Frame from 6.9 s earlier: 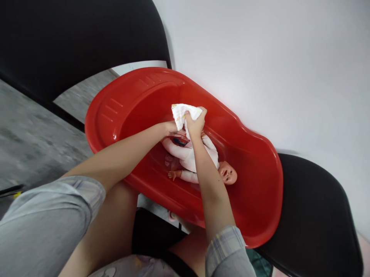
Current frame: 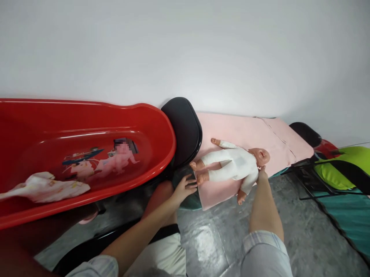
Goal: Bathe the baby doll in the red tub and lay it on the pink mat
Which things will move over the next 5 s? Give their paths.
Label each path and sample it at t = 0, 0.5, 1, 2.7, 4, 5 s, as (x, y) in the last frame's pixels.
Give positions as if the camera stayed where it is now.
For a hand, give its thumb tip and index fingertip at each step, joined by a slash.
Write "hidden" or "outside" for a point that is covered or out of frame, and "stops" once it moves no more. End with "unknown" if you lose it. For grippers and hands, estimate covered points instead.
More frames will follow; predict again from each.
left hand: (195, 189)/(191, 177) (169, 218)/(178, 215) (172, 211)/(179, 209) (62, 253)/(72, 245) (106, 253)/(115, 239) (109, 244)/(118, 232)
right hand: (268, 166)/(259, 168) (223, 190)/(218, 193) (218, 188)/(216, 192) (214, 186)/(212, 190) (215, 187)/(213, 190) (217, 187)/(213, 189)

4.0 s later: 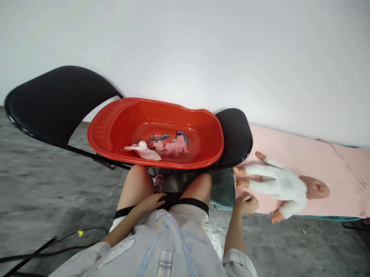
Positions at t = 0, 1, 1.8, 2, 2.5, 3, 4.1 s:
left hand: (164, 202)/(167, 197) (166, 198)/(169, 194) (164, 194)/(167, 193) (166, 193)/(169, 193) (178, 190)/(182, 190) (187, 198)/(191, 199) (177, 201)/(181, 200)

